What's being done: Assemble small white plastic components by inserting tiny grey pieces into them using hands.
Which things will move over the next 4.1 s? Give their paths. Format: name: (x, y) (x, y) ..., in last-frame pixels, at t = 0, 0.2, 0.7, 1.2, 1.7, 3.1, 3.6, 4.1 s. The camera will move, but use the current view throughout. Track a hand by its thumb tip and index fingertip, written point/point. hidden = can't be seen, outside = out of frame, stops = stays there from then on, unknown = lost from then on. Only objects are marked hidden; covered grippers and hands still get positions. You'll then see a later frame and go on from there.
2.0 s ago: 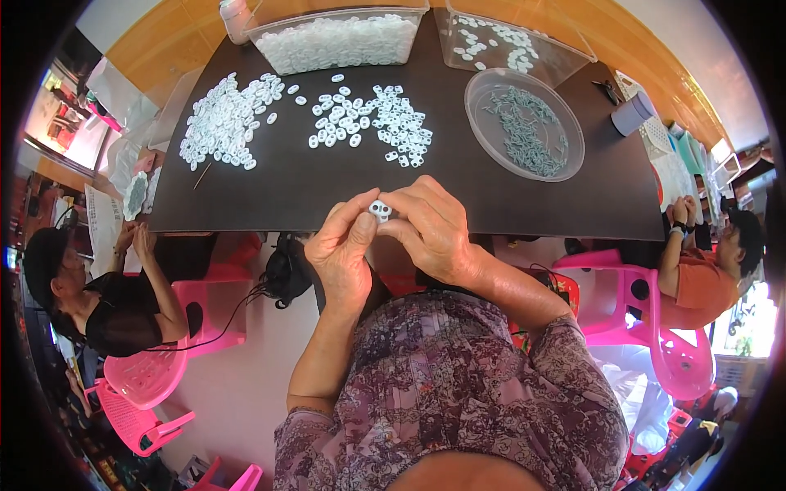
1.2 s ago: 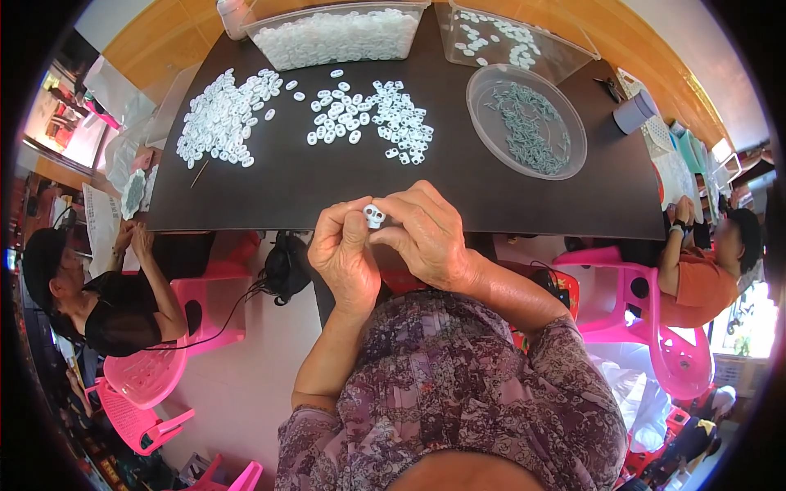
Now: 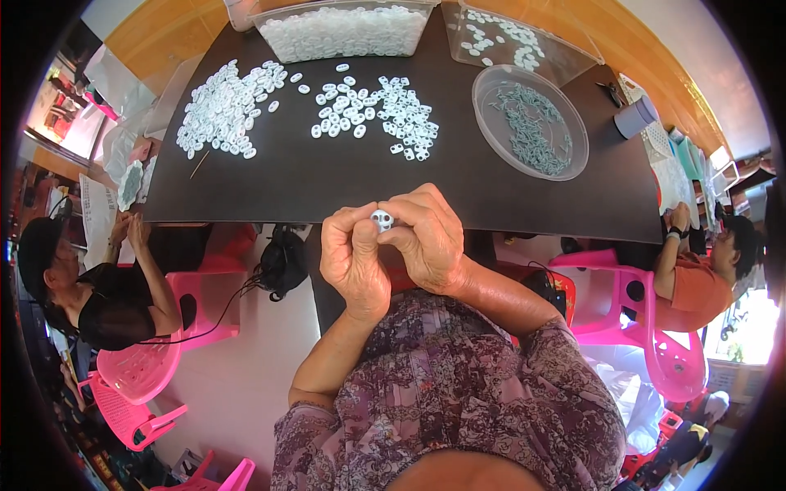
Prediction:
white oval plastic assembly: (382, 220) (380, 225) (378, 226) (383, 212) (506, 40) hidden hidden hidden
white rectangular plastic insert: (397, 149) (397, 149) (397, 149) (397, 149) (397, 149) (394, 183) (390, 198) (391, 189)
left hand: (366, 224)/(369, 212) (367, 230)/(368, 217) (367, 231)/(367, 219) (366, 215)/(372, 205) (369, 165)/(373, 154) (390, 180)/(379, 171) (382, 190)/(383, 189) (386, 183)/(385, 181)
right hand: (378, 232)/(387, 204) (378, 235)/(385, 209) (374, 232)/(382, 212) (382, 215)/(387, 201) (513, 48)/(513, 37) (406, 185)/(403, 182) (422, 189)/(425, 188) (501, 108)/(501, 105)

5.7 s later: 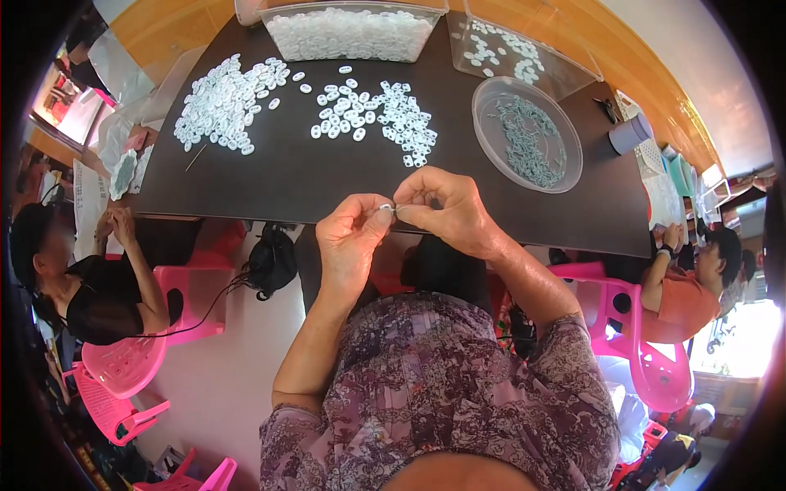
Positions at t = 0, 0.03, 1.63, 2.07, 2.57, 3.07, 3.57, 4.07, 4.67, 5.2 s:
white rectangular plastic insert: (386, 207) (385, 207) (367, 208) (360, 206) (343, 196) (343, 194) (344, 196) (345, 202) (347, 200) (359, 203)
tiny grey pin: (395, 209) (395, 209) (373, 205) (366, 203) (351, 192) (352, 190) (351, 193) (351, 196) (352, 193) (366, 197)
white oval plastic shell: (359, 135) (359, 135) (359, 135) (359, 135) (359, 135) (360, 140) (365, 183) (360, 194) (372, 195) (383, 189)
left hand: (389, 209)/(391, 206) (389, 209)/(390, 206) (367, 209)/(371, 207) (362, 207)/(367, 205) (341, 194)/(345, 191) (341, 194)/(345, 190) (343, 197)/(347, 189) (342, 200)/(346, 196) (344, 199)/(346, 193) (357, 203)/(360, 196)
right hand: (402, 211)/(402, 200) (402, 210)/(402, 200) (380, 208)/(378, 203) (375, 201)/(376, 200) (382, 141)/(372, 132) (371, 141)/(364, 138) (370, 182)/(364, 177) (367, 196)/(363, 186) (381, 195)/(382, 187) (394, 188)/(394, 181)

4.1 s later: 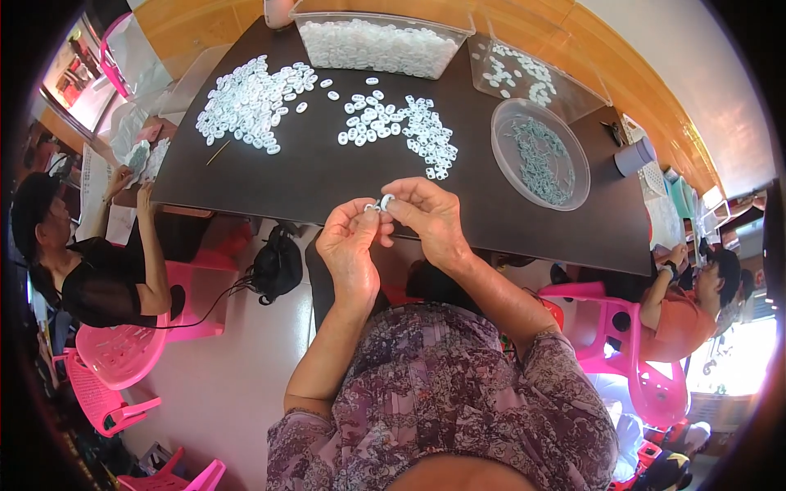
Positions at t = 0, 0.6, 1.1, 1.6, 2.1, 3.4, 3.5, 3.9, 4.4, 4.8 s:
white rectangular plastic insert: (371, 207) (373, 206) (384, 210) (389, 215) (388, 215) (394, 219) stops
tiny grey pin: (377, 203) (378, 200) (392, 205) (396, 210) (393, 211) (399, 216) (399, 216) (400, 218) (402, 218) hidden
white oval plastic shell: (387, 201) (398, 203) (409, 198) (402, 200) (398, 203) hidden hidden (403, 208) stops
left hand: (368, 206)/(372, 202) (371, 205)/(373, 200) (383, 209)/(386, 204) (389, 215)/(391, 208) (388, 216)/(392, 209) (396, 222)/(392, 197) (395, 221)/(393, 199) (396, 221)/(399, 215) (398, 222)/(399, 209) (395, 220)/(400, 217)
right hand: (393, 204)/(389, 194) (407, 204)/(407, 197) (419, 198)/(418, 191) (412, 201)/(412, 193) (406, 206)/(404, 198) unknown

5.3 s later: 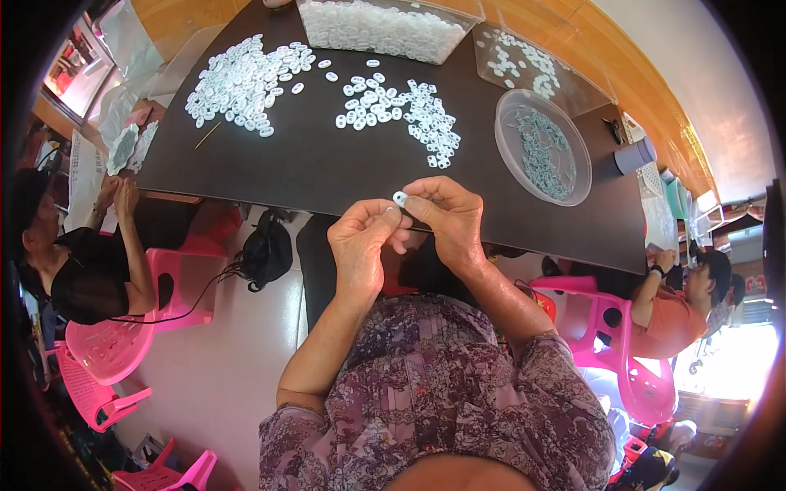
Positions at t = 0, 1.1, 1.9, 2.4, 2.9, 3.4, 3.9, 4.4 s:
white rectangular plastic insert: hidden hidden (395, 214) (400, 215) (407, 220) (410, 223) stops
white oval plastic shell: (400, 199) (398, 205) (396, 208) (398, 206) (405, 212) (409, 218) (408, 217) (414, 218)
left hand: (394, 208)/(397, 208) (398, 212)/(400, 211) (397, 216)/(396, 197) (391, 209)/(396, 193) (398, 215)/(399, 199) (399, 222)/(401, 210) (395, 215)/(400, 207) (405, 223)/(407, 203)
right hand: (412, 200)/(408, 194) (410, 204)/(407, 201) (409, 206)/(405, 204) (405, 223)/(403, 197) (409, 226)/(413, 204) (412, 228)/(416, 207) (410, 233)/(416, 208) (416, 231)/(428, 205)

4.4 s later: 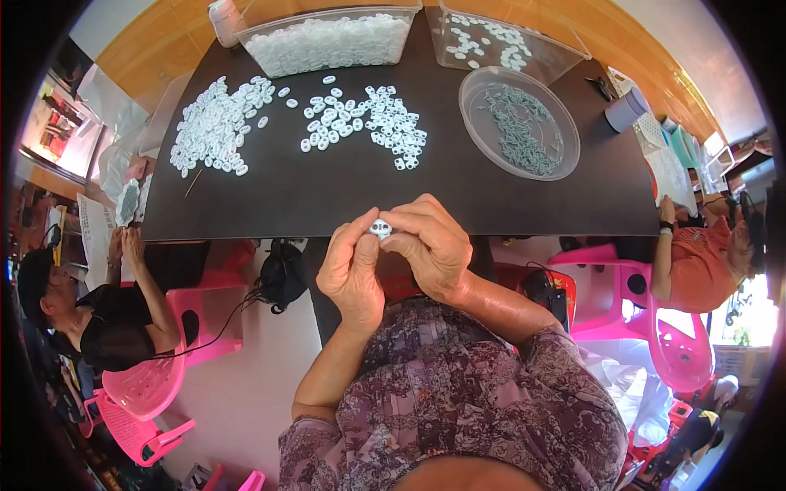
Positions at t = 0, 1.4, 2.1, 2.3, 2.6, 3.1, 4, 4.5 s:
white rectangular plastic insert: (381, 232) (376, 230) (372, 234) (371, 235) (367, 240) (367, 232) (522, 2) hidden
white oval plastic shell: (379, 228) (376, 228) (372, 232) (371, 234) (367, 239) (367, 231) (522, 2) hidden
left hand: (371, 235)/(371, 215) (363, 235)/(368, 215) (357, 238)/(365, 222) (357, 239)/(364, 224) (356, 243)/(358, 226) (357, 234)/(357, 221) (347, 190)/(346, 182) (346, 187)/(343, 181)
right hand: (385, 240)/(388, 214) (377, 235)/(383, 214) (375, 235)/(379, 217) (375, 235)/(378, 218) (369, 240)/(373, 223) (364, 238)/(372, 221) (527, 4)/outside (518, 76)/(515, 71)

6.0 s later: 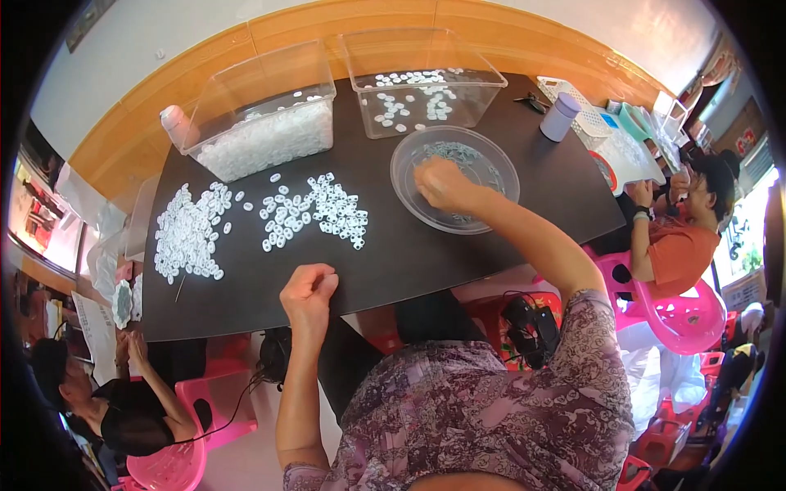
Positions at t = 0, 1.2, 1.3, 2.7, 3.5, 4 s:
white rectangular plastic insert: hidden (341, 275) (342, 274) (336, 294) (327, 298) (327, 298)
left hand: (333, 276)/(329, 271) (340, 273)/(341, 270) (342, 272)/(343, 269) (341, 293)/(342, 286) (332, 296)/(334, 289) (332, 296)/(335, 291)
right hand: (425, 184)/(424, 182) (404, 240)/(399, 231) (397, 249)/(391, 240) (354, 288)/(351, 275) (348, 293)/(346, 289) (340, 292)/(340, 290)

